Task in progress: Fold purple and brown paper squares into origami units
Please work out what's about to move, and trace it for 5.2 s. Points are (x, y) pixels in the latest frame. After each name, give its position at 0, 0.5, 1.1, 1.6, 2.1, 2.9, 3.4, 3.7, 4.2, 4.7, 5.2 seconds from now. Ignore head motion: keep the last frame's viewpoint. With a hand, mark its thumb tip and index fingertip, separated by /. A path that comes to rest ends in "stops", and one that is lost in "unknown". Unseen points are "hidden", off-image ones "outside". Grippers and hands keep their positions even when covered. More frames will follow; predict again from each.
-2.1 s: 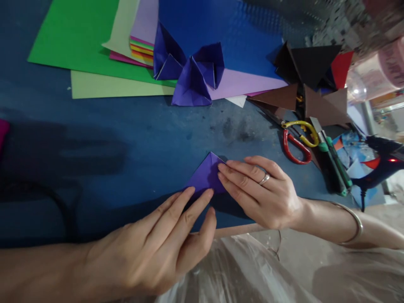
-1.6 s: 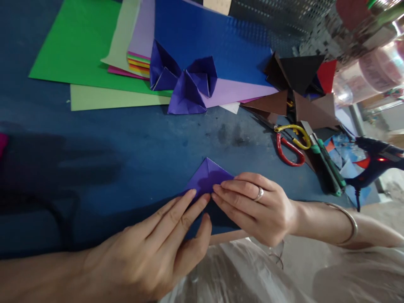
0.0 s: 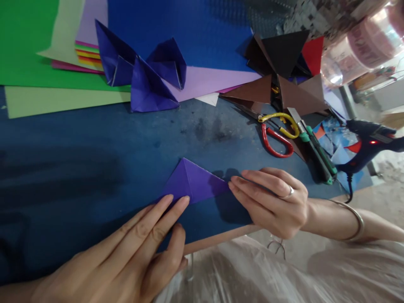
purple paper square: (189, 182) (188, 181) (191, 184) (193, 183) (192, 181) (189, 184) (188, 186) (188, 186) (186, 189) (188, 195) (196, 205)
left hand: (180, 255)/(184, 232) (182, 261)/(183, 233) (180, 263)/(179, 234) (183, 257)/(180, 232) (185, 259)/(183, 229) (188, 275)/(177, 245) (174, 262)/(162, 248) (151, 264)/(152, 263) (148, 252)/(143, 251) (177, 181)/(177, 158) (179, 186)/(193, 177)
right hand: (241, 197)/(231, 195) (225, 212)/(203, 209) (244, 207)/(227, 203) (251, 197)/(243, 202) (224, 241)/(206, 237) (227, 219)/(206, 204) (228, 217)/(206, 205) (225, 216)/(205, 204) (222, 217)/(206, 205) (218, 192)/(212, 163) (230, 190)/(218, 201)

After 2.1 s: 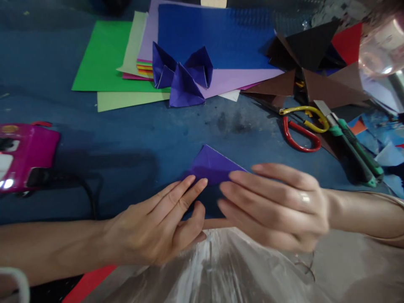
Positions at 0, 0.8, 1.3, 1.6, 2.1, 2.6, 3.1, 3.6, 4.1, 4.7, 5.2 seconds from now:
purple paper square: (211, 167) (209, 167) (208, 169) (208, 169) (206, 171) (208, 172) (215, 180) (225, 172) (223, 170) (222, 171) (222, 167)
left hand: (202, 234)/(202, 205) (204, 244)/(197, 214) (193, 232)/(185, 215) (175, 228)/(177, 226) (173, 219)/(170, 215) (201, 155)/(201, 139) (202, 159)/(214, 154) (190, 166)/(222, 164) (203, 184)/(215, 180) (206, 197)/(213, 190) (203, 164)/(202, 160)
right hand: (239, 212)/(222, 206) (242, 197)/(223, 186) (244, 197)/(223, 187) (240, 196)/(223, 186) (238, 196)/(223, 186) (234, 173)/(231, 148) (247, 172)/(235, 181) (260, 161)/(253, 179) (245, 178)/(235, 173) (236, 195)/(237, 185) (235, 169)/(244, 163)

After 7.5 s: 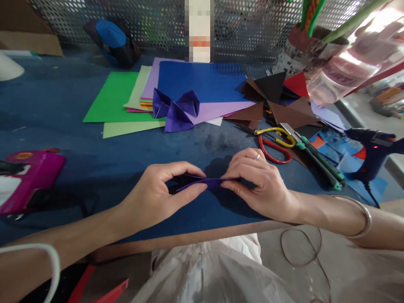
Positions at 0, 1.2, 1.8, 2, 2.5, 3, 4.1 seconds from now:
purple paper square: (210, 183) (209, 189) (210, 176) stops
left hand: (204, 183)/(206, 178) (196, 204)/(206, 202) (201, 175)/(195, 175) (202, 171)/(194, 173) (199, 170)/(192, 175) (195, 172)/(184, 182) (185, 201)/(206, 183)
right hand: (221, 182)/(224, 184) (228, 205)/(225, 208) (226, 177)/(228, 177) (223, 170)/(227, 171) (222, 171)/(230, 176) (221, 169)/(235, 179) (221, 170)/(235, 180)

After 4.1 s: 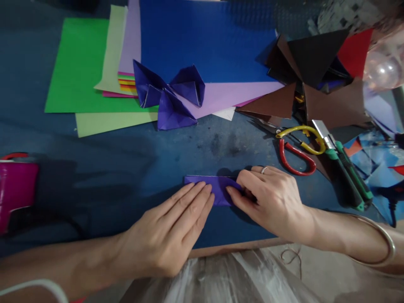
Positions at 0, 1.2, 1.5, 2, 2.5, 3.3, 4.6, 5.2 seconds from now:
purple paper square: (216, 190) (217, 189) (216, 187) (215, 187) (216, 187) (216, 190) (220, 193) (197, 196)
left hand: (189, 225)/(212, 200) (189, 228)/(215, 201) (207, 236)/(215, 200) (208, 240)/(215, 200) (207, 241)/(215, 201) (197, 239)/(206, 205) (212, 196)/(216, 164) (208, 215)/(192, 185)
right hand: (230, 184)/(245, 195) (235, 187)/(235, 183) (232, 217)/(220, 210) (236, 222)/(223, 211) (248, 227)/(230, 213) (265, 230)/(244, 217) (261, 219)/(242, 213) (205, 219)/(210, 187)

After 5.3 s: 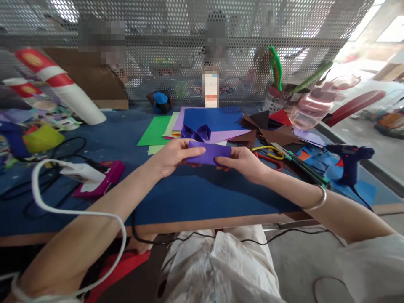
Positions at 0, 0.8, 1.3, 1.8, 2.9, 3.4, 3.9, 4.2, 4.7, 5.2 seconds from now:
purple paper square: (208, 154) (217, 154) (217, 152) (219, 150) (221, 150) (217, 156) (220, 168) stops
left hand: (209, 152)/(204, 152) (221, 167)/(214, 165) (220, 164)/(212, 162) (214, 157)/(206, 159) (212, 153)/(206, 151) (216, 166)/(211, 165) (219, 189)/(225, 186) (220, 190)/(224, 186) (222, 193)/(223, 187) (223, 195)/(223, 188)
right hand: (213, 160)/(215, 162) (216, 169)/(221, 171) (218, 165)/(225, 171) (219, 162)/(226, 168) (223, 160)/(228, 165) (222, 156)/(232, 164) (221, 172)/(227, 159) (223, 174)/(228, 166) (223, 178)/(227, 165) (226, 176)/(228, 165)

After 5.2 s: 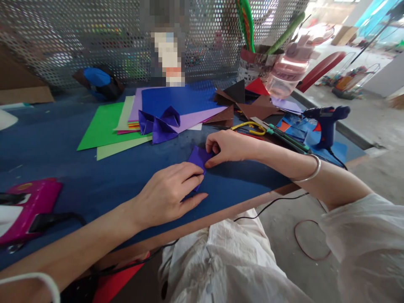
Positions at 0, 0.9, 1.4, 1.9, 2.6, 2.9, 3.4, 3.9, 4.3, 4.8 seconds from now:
left hand: (206, 192)/(204, 183) (206, 192)/(204, 183) (206, 193)/(204, 183) (194, 182)/(202, 180) (182, 171)/(192, 172) (196, 169)/(189, 172) (199, 169)/(185, 170) (197, 172)/(184, 173) (193, 173)/(179, 173) (190, 176)/(172, 174)
right hand: (207, 167)/(208, 154) (213, 155)/(216, 152) (215, 151)/(215, 150) (206, 141)/(204, 142) (206, 170)/(203, 166) (208, 163)/(205, 166) (210, 163)/(205, 165) (211, 165)/(206, 165) stops

